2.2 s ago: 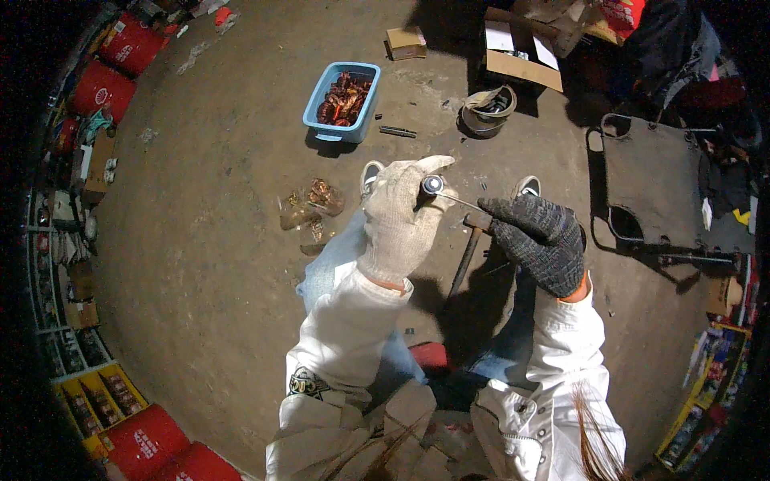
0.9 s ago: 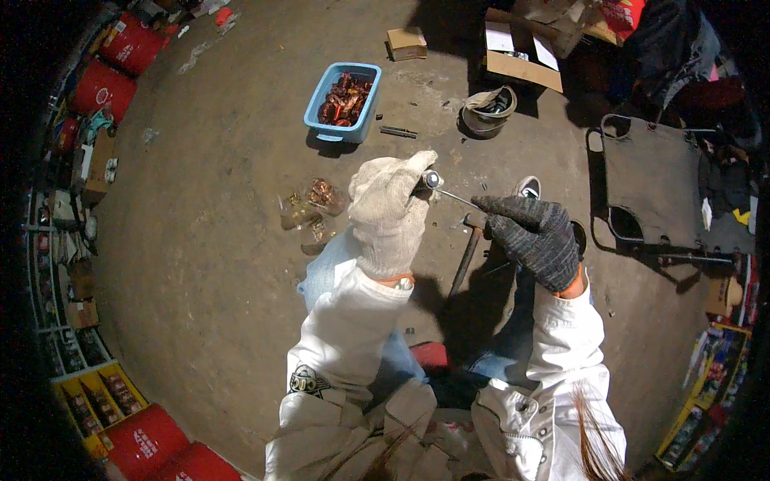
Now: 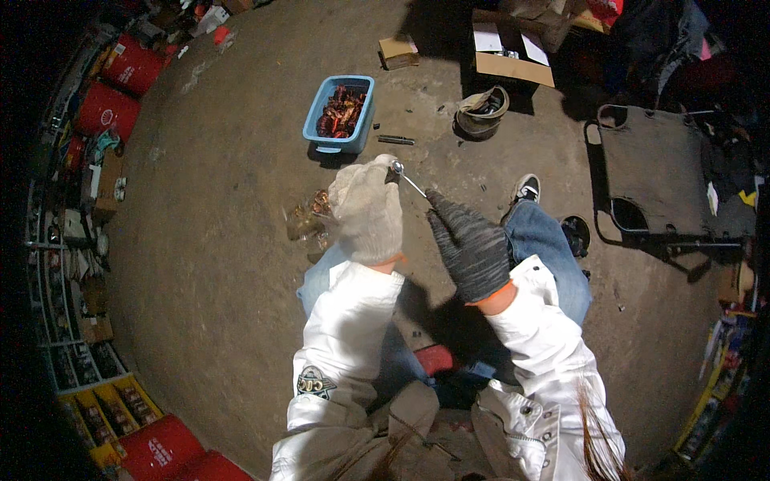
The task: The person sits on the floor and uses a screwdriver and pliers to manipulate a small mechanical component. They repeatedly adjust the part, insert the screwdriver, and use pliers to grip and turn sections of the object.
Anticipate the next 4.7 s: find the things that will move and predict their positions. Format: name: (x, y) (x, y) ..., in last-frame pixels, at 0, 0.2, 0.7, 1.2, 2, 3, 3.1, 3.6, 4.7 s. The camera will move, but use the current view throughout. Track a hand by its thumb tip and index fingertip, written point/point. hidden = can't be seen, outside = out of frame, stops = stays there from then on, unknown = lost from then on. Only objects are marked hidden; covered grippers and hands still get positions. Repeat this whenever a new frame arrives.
black cylindrical ignition coil with metal tip: (393, 172) (407, 187) (395, 175) (415, 177) (428, 193) (410, 192) (412, 193) (420, 212) (428, 202)
green-handled screwdriver: (426, 196) (448, 206) (423, 196) (455, 169) (442, 193) (461, 207) (463, 208) (464, 226) (471, 203)
left hand: (388, 183)/(392, 162) (396, 191)/(403, 173) (395, 186)/(394, 168) (430, 186)/(419, 160) (447, 198)/(436, 183) (406, 202)/(412, 180) (405, 202)/(412, 180) (442, 228)/(416, 207) (441, 212)/(441, 191)
right hand: (433, 219)/(432, 192) (458, 215)/(451, 205) (429, 211)/(430, 192) (459, 188)/(456, 165) (432, 240)/(431, 202) (483, 231)/(474, 207) (482, 234)/(473, 208) (481, 240)/(474, 223) (459, 213)/(460, 188)

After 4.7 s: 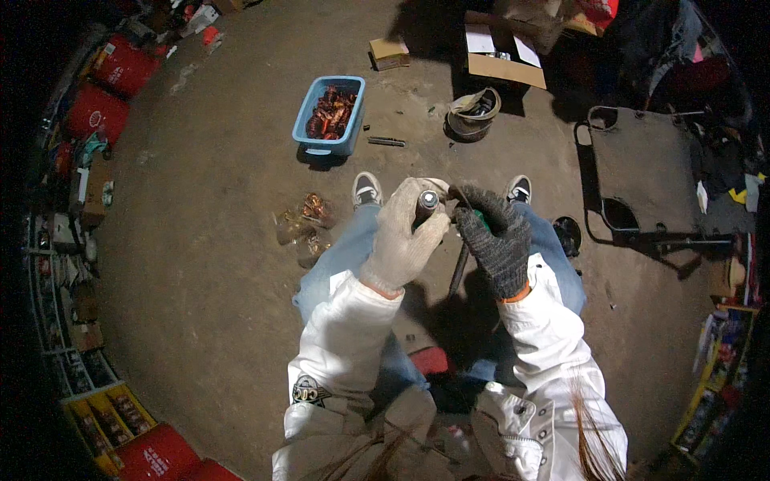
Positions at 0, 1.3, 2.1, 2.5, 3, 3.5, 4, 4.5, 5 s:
black cylindrical ignition coil with metal tip: (426, 206) (457, 221) (452, 214) (450, 213) (433, 210) (343, 212) (353, 209) (381, 182) (365, 186)
green-handled screwdriver: (469, 207) (487, 184) (491, 187) (489, 201) (487, 176) (439, 267) (424, 248) stops
left hand: (439, 216)/(440, 195) (461, 232)/(462, 194) (466, 231)/(472, 203) (458, 230)/(463, 193) (442, 218)/(444, 185) (330, 186)/(347, 172) (343, 188)/(356, 171) (376, 155)/(381, 154) (359, 157)/(364, 165)
right hand: (457, 217)/(458, 191) (484, 202)/(468, 211) (470, 214)/(462, 193) (471, 221)/(464, 199) (474, 191)/(475, 173) (428, 276)/(441, 268) (433, 263)/(443, 259) (542, 282)/(545, 266) (483, 351)/(480, 352)

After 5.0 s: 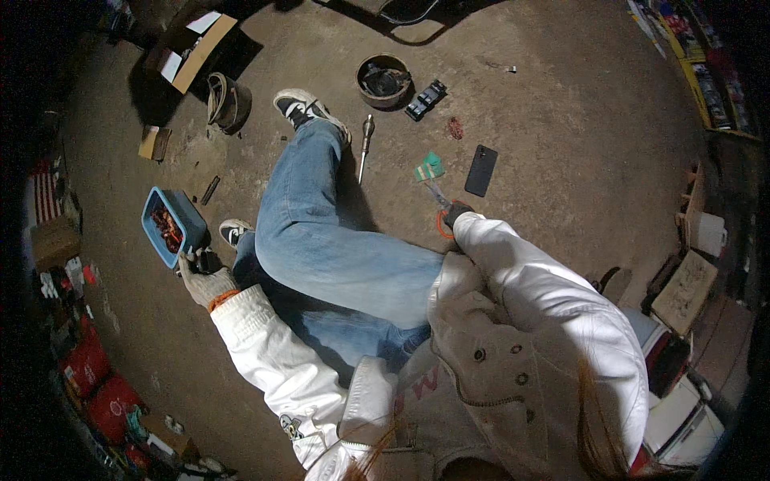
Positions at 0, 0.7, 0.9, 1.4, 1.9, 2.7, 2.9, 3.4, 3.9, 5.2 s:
black cylindrical ignition coil with metal tip: (202, 260) (211, 252) (193, 251) (181, 287) (174, 294) (196, 296) (191, 292) (194, 282) (199, 290) (199, 298)
orange-handled scissors: (442, 207) (447, 206) (458, 209) (402, 79) (193, 254) (210, 252) (222, 255) (229, 246) (214, 249) (220, 251)
left hand: (179, 256)/(186, 253) (190, 244)/(189, 235) (169, 241)/(168, 235) (172, 285)/(168, 266) (184, 284)/(171, 273) (192, 283)/(185, 263) (197, 285)/(191, 264) (202, 278)/(197, 258) (199, 276)/(190, 254) (206, 287)/(187, 262)
right hand: (448, 216)/(448, 219) (435, 219)/(442, 214) (439, 213)/(447, 204) (387, 157)/(390, 102) (215, 263)/(181, 235) (230, 268)/(200, 236) (239, 274)/(223, 248) (254, 270)/(241, 260) (233, 270)/(202, 233) (232, 274)/(215, 250)

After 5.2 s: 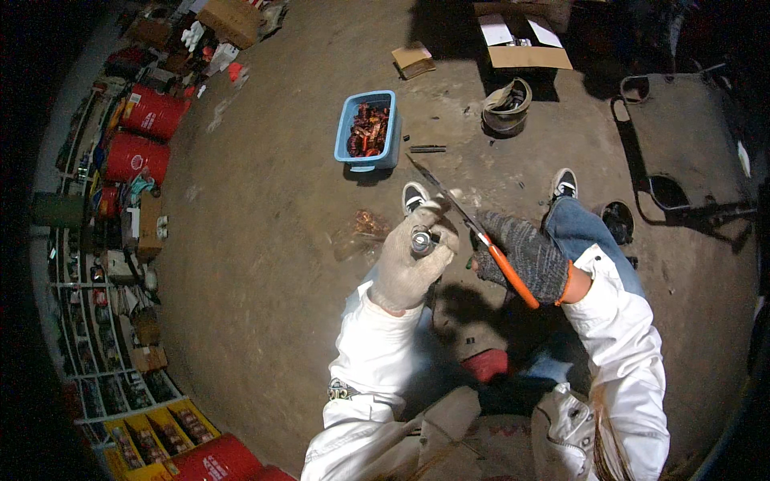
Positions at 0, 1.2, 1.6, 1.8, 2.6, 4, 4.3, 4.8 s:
black cylindrical ignition coil with metal tip: (422, 242) (439, 223) (437, 235) (438, 236) (434, 248) (438, 229) (437, 226) (433, 216)
orange-handled scissors: (481, 234) (512, 222) (480, 221) (480, 222) (472, 231) (483, 226) (482, 220) (483, 215)
left hand: (448, 246)/(447, 205) (448, 234)/(452, 204) (438, 229)/(444, 198) (439, 226)/(443, 193) (427, 241)/(445, 197) (427, 222)/(453, 188) (428, 216)/(449, 182) (426, 207)/(444, 177)
right hand: (472, 261)/(474, 227) (493, 240)/(499, 184) (483, 248)/(491, 197) (482, 248)/(491, 196) (478, 260)/(478, 203) (482, 254)/(465, 246) (483, 250)/(468, 245) (478, 237)/(480, 243)

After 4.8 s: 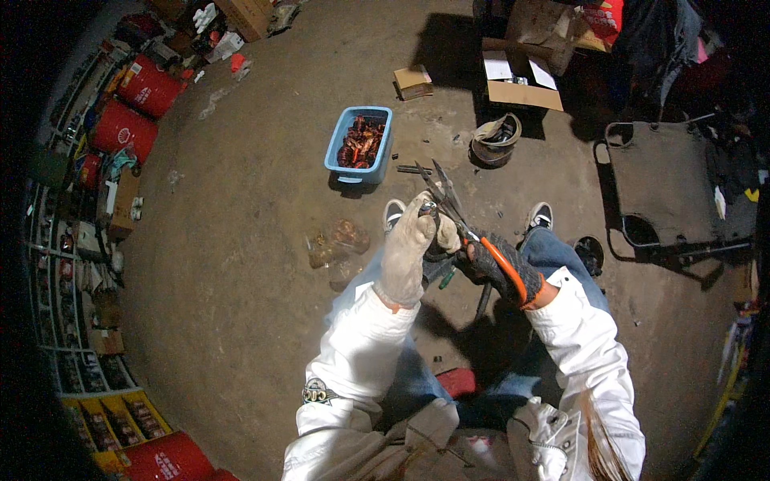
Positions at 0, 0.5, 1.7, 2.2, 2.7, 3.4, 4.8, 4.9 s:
black cylindrical ignition coil with metal tip: (431, 226) (434, 219) (432, 256) (428, 261) (429, 263) (462, 264) hidden hidden
orange-handled scissors: (472, 233) (466, 232) (460, 239) (457, 247) (466, 251) (521, 222) (466, 253) (466, 254)
left hand: (428, 216)/(442, 193) (444, 216)/(444, 200) (411, 214)/(429, 218) (401, 223)/(421, 226) (409, 213)/(428, 235) (455, 239)/(463, 252) (436, 250)/(449, 247) (435, 250)/(447, 247)
right hand: (466, 252)/(465, 259) (451, 255)/(465, 222) (460, 265)/(474, 218) (454, 276)/(466, 235) (462, 272)/(458, 243) (470, 247)/(479, 218) (471, 275)/(481, 224) (471, 274)/(481, 224)

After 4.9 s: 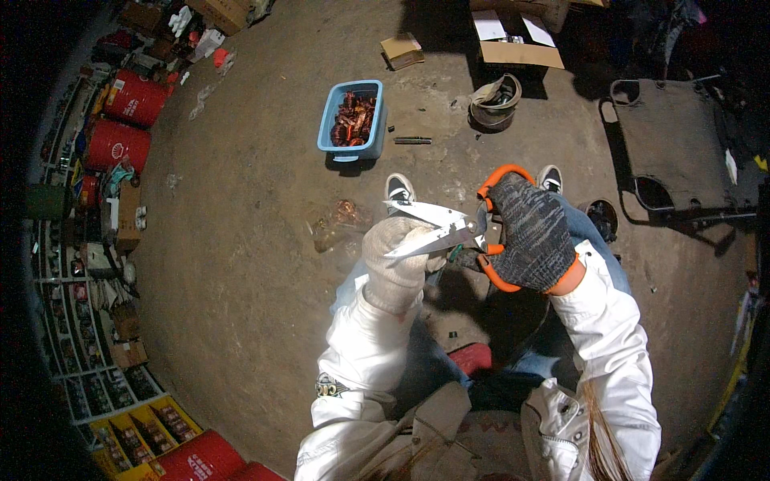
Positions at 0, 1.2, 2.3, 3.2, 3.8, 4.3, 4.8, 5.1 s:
black cylindrical ignition coil with metal tip: hidden (438, 272) (434, 264) (434, 274) (433, 268) (431, 226) (464, 222) (451, 223)
orange-handled scissors: (469, 231) (468, 229) (463, 233) (466, 226) (481, 216) (501, 196) (510, 198) (530, 187)
left hand: (433, 231)/(447, 226) (431, 233)/(445, 227) (425, 223)/(436, 245) (427, 215)/(437, 231) (409, 194)/(438, 203) (356, 203)/(407, 149) (483, 234)/(458, 175) (469, 229)/(453, 206)
right hand: (477, 253)/(483, 196) (472, 254)/(474, 200) (468, 260)/(466, 207) (471, 251)/(472, 204) (479, 249)/(465, 218) (475, 261)/(452, 232) (480, 261)/(462, 235) (487, 228)/(479, 191)

